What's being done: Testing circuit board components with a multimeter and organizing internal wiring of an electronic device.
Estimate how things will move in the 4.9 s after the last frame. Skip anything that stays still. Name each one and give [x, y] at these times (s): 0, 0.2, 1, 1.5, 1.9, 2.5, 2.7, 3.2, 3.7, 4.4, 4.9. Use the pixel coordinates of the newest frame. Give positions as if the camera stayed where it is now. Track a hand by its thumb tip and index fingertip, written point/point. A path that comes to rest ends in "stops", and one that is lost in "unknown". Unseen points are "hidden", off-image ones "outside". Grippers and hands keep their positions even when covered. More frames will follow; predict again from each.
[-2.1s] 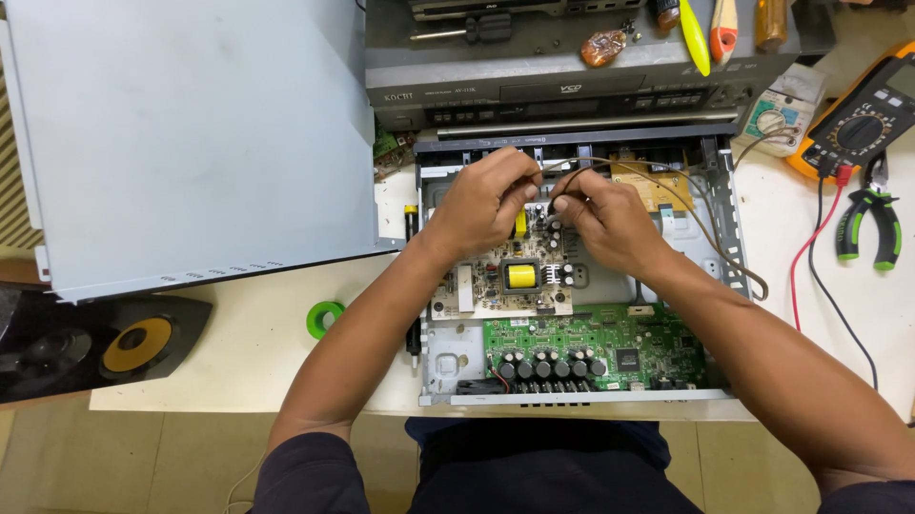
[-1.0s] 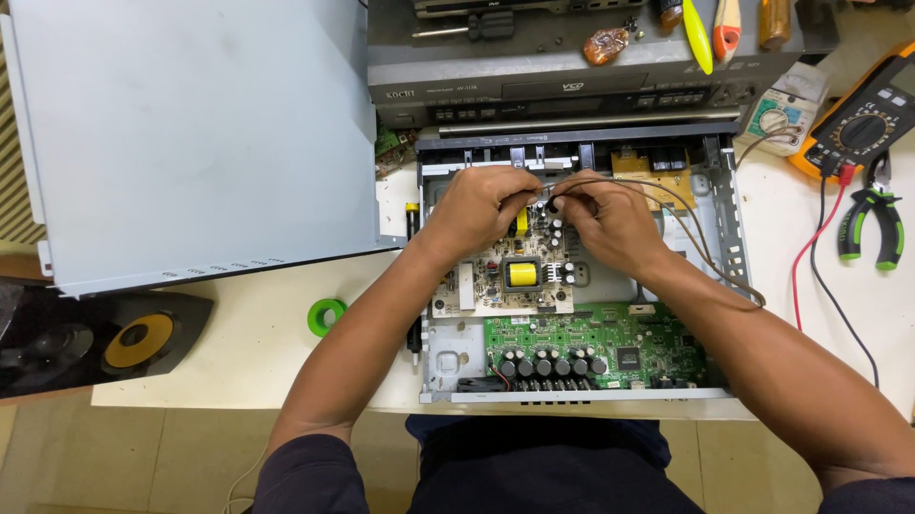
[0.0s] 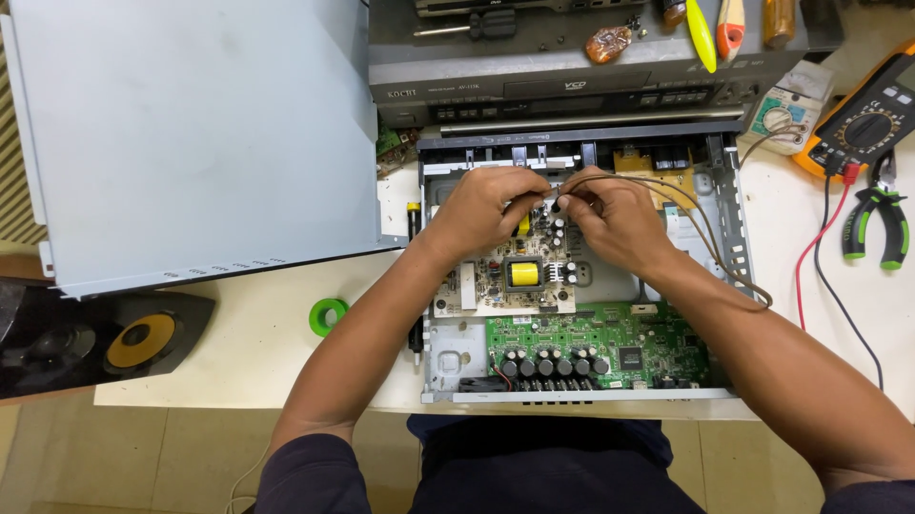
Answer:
brown twin-wire test leads: [661, 183] [661, 184] [665, 189] [664, 179] [648, 173] [628, 184] [645, 183] [690, 242] [685, 236] stops
left hand: [541, 193]/[555, 191] [547, 197]/[560, 197] [547, 201]/[558, 204] [540, 175]/[551, 180] [495, 193]/[505, 188] [492, 200]/[503, 199] [498, 204]/[505, 199] [560, 268]/[563, 269] [528, 270]/[528, 269] stops
right hand: [563, 200]/[556, 194] [562, 199]/[555, 194] [568, 194]/[563, 189] [567, 188]/[564, 187] [539, 199]/[534, 194] [518, 198]/[507, 192] [518, 198]/[512, 193] [584, 279]/[574, 274] [809, 125]/[802, 118] [803, 122]/[793, 118] [802, 124]/[792, 121]

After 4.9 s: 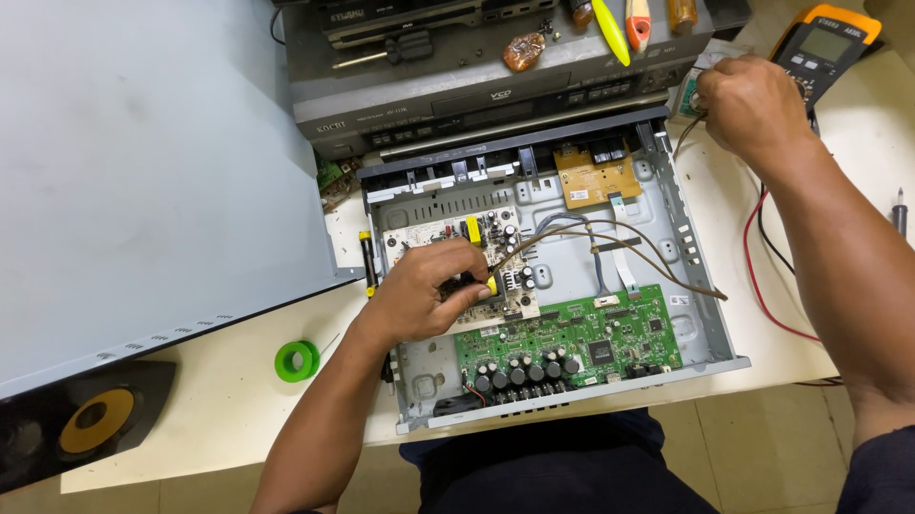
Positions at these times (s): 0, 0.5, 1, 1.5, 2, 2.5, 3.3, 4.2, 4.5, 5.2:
left hand: [487, 286]/[483, 283] [488, 286]/[485, 281] [489, 274]/[490, 267] [491, 261]/[499, 261] [491, 234]/[492, 234] [489, 221]/[497, 220] stops
right hand: [728, 99]/[718, 97] [726, 99]/[714, 99] [544, 354]/[534, 312] [510, 244]/[518, 252] [518, 230]/[511, 222] [513, 221]/[504, 229] [510, 219]/[501, 220] [508, 220]/[507, 234] stops

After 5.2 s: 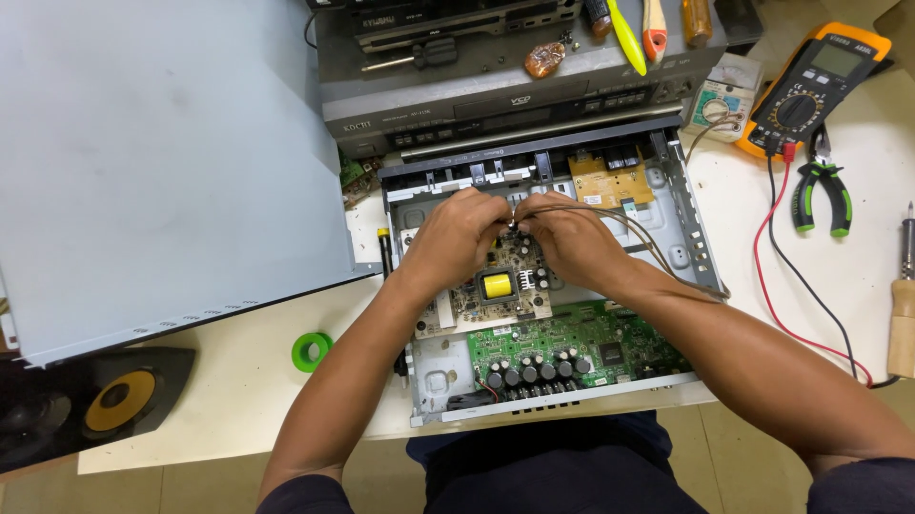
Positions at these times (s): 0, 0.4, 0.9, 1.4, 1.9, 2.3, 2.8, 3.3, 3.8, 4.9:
left hand: [502, 224]/[511, 223] [501, 225]/[512, 227] [500, 230]/[515, 226] [502, 230]/[516, 225] [503, 231]/[515, 228] [501, 231]/[517, 225] [506, 230]/[505, 231] [502, 236]/[500, 236] [509, 244]/[511, 244] [507, 245]/[508, 246]

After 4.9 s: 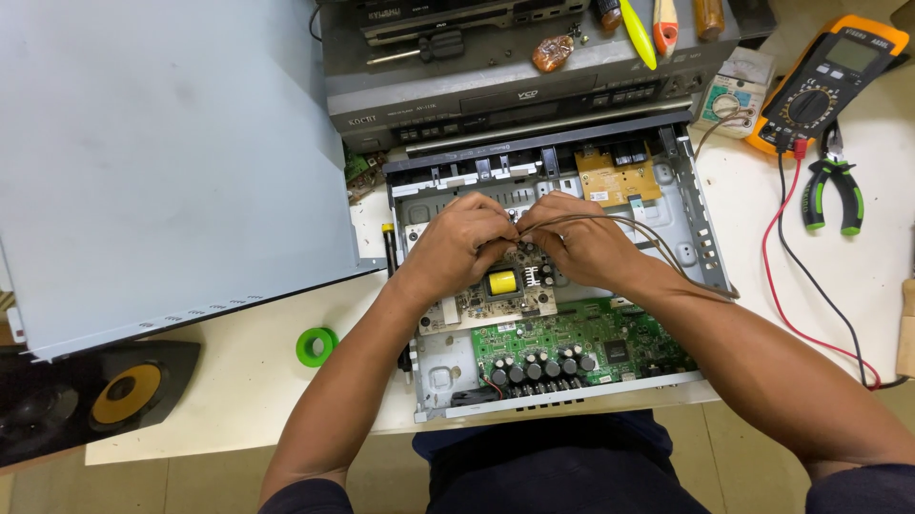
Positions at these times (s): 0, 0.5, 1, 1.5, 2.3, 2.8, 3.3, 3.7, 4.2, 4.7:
brown twin-wire test leads: [639, 224] [635, 209] [634, 208] [616, 224] [622, 210] [606, 232] [596, 250] [596, 252] [593, 245] [595, 244]
left hand: [512, 241]/[512, 243] [488, 225]/[492, 224] [482, 232]/[486, 233] [475, 233]/[480, 236] [476, 254]/[482, 253] [471, 263]/[475, 262] stops
right hand: [526, 231]/[521, 235] [524, 225]/[516, 227] [523, 235]/[518, 237] [508, 253]/[505, 257] [505, 253]/[497, 255] [496, 266]/[485, 266] [483, 276]/[478, 276] stops

